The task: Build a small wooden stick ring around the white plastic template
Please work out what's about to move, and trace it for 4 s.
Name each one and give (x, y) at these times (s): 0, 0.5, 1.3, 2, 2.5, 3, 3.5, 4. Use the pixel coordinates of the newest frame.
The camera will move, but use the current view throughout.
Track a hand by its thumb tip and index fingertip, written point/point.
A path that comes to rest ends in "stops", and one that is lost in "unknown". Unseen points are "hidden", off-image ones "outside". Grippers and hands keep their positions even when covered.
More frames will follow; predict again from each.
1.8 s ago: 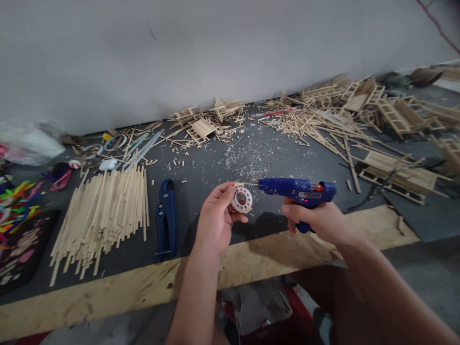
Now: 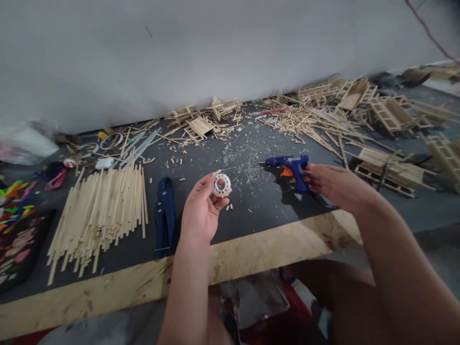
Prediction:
white plastic template with wooden rim: (221, 185) (207, 183) (210, 194) (241, 204) (248, 207) (248, 208) (246, 203) (249, 200)
short wooden stick piece: (227, 208) (227, 208) (240, 209) (257, 196) (256, 194) (255, 195) (254, 189) (254, 190)
left hand: (215, 178)/(215, 176) (199, 178)/(200, 175) (201, 186)/(202, 181) (233, 192)/(235, 189) (243, 195)/(244, 193) (244, 196)/(245, 194) (239, 192)/(240, 189) (242, 193)/(243, 184)
right hand: (307, 166)/(305, 169) (235, 215)/(228, 206) (239, 210)/(238, 207) (260, 201)/(259, 196) (262, 202)/(260, 197) (261, 202)/(260, 199) (259, 201)/(260, 186) (256, 199)/(254, 199)

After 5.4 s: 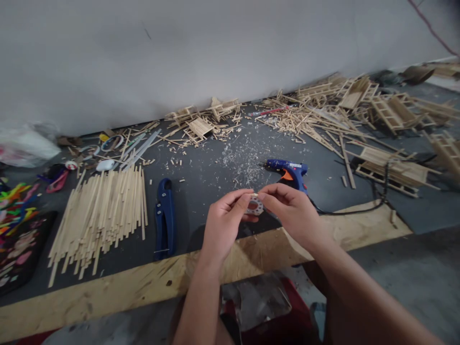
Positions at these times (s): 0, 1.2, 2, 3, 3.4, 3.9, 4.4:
white plastic template with wooden rim: (254, 205) (252, 201) (252, 200) (250, 199) (256, 196) (260, 192) (266, 187)
left hand: (251, 197)/(256, 192) (248, 194)/(252, 188) (245, 193)/(249, 182) (242, 190)/(246, 182) (230, 186)/(233, 184) (211, 185)/(205, 185) (194, 182)/(191, 176)
right hand: (260, 195)/(257, 199) (257, 199)/(254, 199) (259, 197)/(255, 198) (258, 198)/(255, 198) (265, 192)/(261, 193) (269, 187)/(266, 189) (274, 182)/(272, 185)

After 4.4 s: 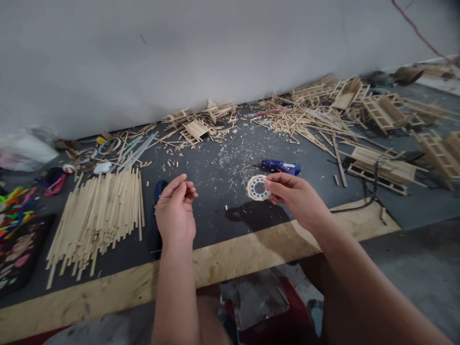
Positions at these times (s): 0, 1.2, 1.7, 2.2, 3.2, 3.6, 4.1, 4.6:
blue hot glue gun: (283, 168) (283, 166) (288, 176) (286, 181) (286, 181) (293, 171) (285, 174) (288, 174)
white plastic template with wooden rim: (259, 188) (236, 189) (235, 187) (237, 186) (237, 184) (228, 182) (202, 179) (221, 187)
left hand: (188, 184)/(185, 178) (234, 190)/(236, 188) (231, 185)/(236, 186) (233, 183)/(238, 186) (235, 182)/(239, 184) (224, 182)/(228, 182) (200, 179)/(202, 179) (218, 188)/(224, 188)
right hand: (266, 183)/(265, 185) (283, 179)/(290, 168) (276, 188)/(276, 190) (270, 192)/(275, 196) (272, 193)/(277, 196) (280, 181)/(286, 190) (291, 178)/(292, 176) (229, 212)/(233, 209)

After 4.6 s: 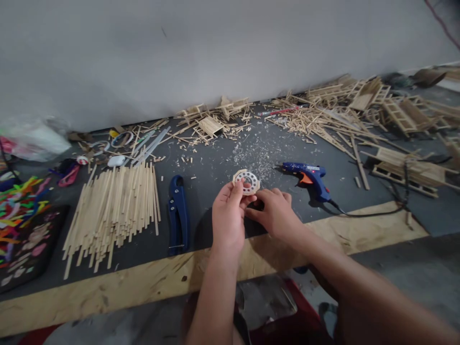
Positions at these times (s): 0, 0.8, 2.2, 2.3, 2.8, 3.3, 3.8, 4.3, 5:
white plastic template with wooden rim: (246, 182) (245, 185) (273, 198) (273, 198) (274, 192) (273, 198) (278, 198) stops
short wooden stick piece: (256, 203) (271, 201) (288, 189) (288, 189) (281, 183) (279, 187) hidden hidden hidden
left hand: (244, 183)/(247, 183) (243, 184)/(246, 185) (270, 193)/(274, 192) (269, 193)/(273, 191) (270, 194)/(265, 186) (269, 191)/(268, 186) (273, 192)/(273, 187) stops
right hand: (247, 209)/(251, 206) (272, 202)/(272, 203) (287, 194)/(284, 191) (288, 194)/(284, 185) (282, 196)/(277, 194) (280, 199)/(274, 194) (283, 188)/(277, 191) stops

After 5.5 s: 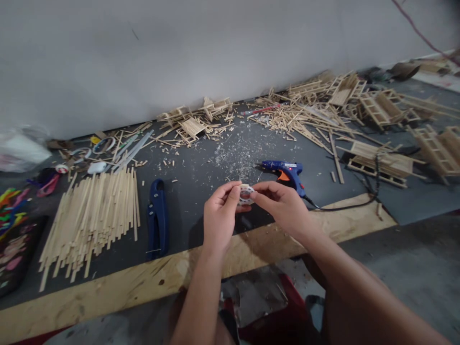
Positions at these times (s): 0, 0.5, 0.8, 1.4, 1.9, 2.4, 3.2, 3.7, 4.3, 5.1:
blue hot glue gun: (285, 170) (285, 170) (285, 170) (284, 171) (289, 170) (287, 182) (286, 184) (286, 184) (284, 175) (277, 168)
white plastic template with wooden rim: (245, 195) (249, 193) (247, 193) (237, 187) (233, 187) (236, 190) (236, 190) (236, 189) (238, 194) (252, 215)
left hand: (240, 188)/(241, 183) (244, 190)/(246, 184) (243, 186)/(245, 184) (231, 180)/(232, 179) (226, 179)/(229, 179) (228, 182)/(233, 182) (229, 181)/(234, 182) (229, 179)/(234, 180) (231, 185)/(237, 186) (246, 207)/(254, 210)
right hand: (253, 194)/(249, 189) (257, 189)/(252, 189) (253, 190)/(249, 190) (296, 177)/(298, 174) (277, 183)/(276, 183) (270, 196)/(277, 205) (270, 198)/(276, 203) (271, 198)/(276, 203) (287, 175)/(284, 186) (174, 190)/(170, 184)

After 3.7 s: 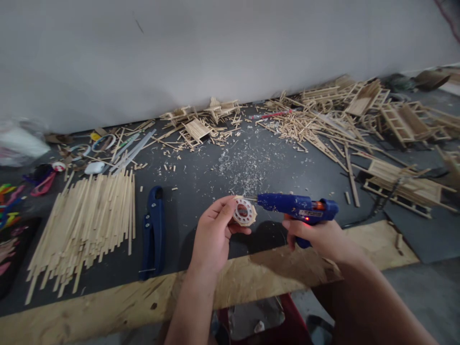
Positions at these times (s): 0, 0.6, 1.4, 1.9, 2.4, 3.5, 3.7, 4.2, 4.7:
blue hot glue gun: (300, 209) (296, 196) (291, 190) stops
white plastic template with wooden rim: (244, 212) (245, 218) (259, 241) (251, 240) (229, 219) (245, 222) (248, 222) (248, 215) (249, 218)
short wooden stick piece: (175, 188) (175, 188) (168, 186) (164, 185) (242, 185) (255, 214) (257, 213) stops
left hand: (236, 201)/(241, 200) (238, 207)/(244, 207) (253, 231)/(261, 233) (245, 228)/(254, 232) (224, 208)/(229, 207) (242, 212)/(247, 212) (244, 211)/(248, 210) (242, 206)/(242, 202) (243, 207)/(247, 206)
right hand: (281, 223)/(287, 229) (300, 197)/(294, 206) (174, 202)/(171, 194) (174, 195)/(172, 195) (244, 185)/(240, 184) (257, 214)/(256, 212) (260, 212)/(261, 210) (259, 209)/(257, 207) (259, 210)/(257, 207)

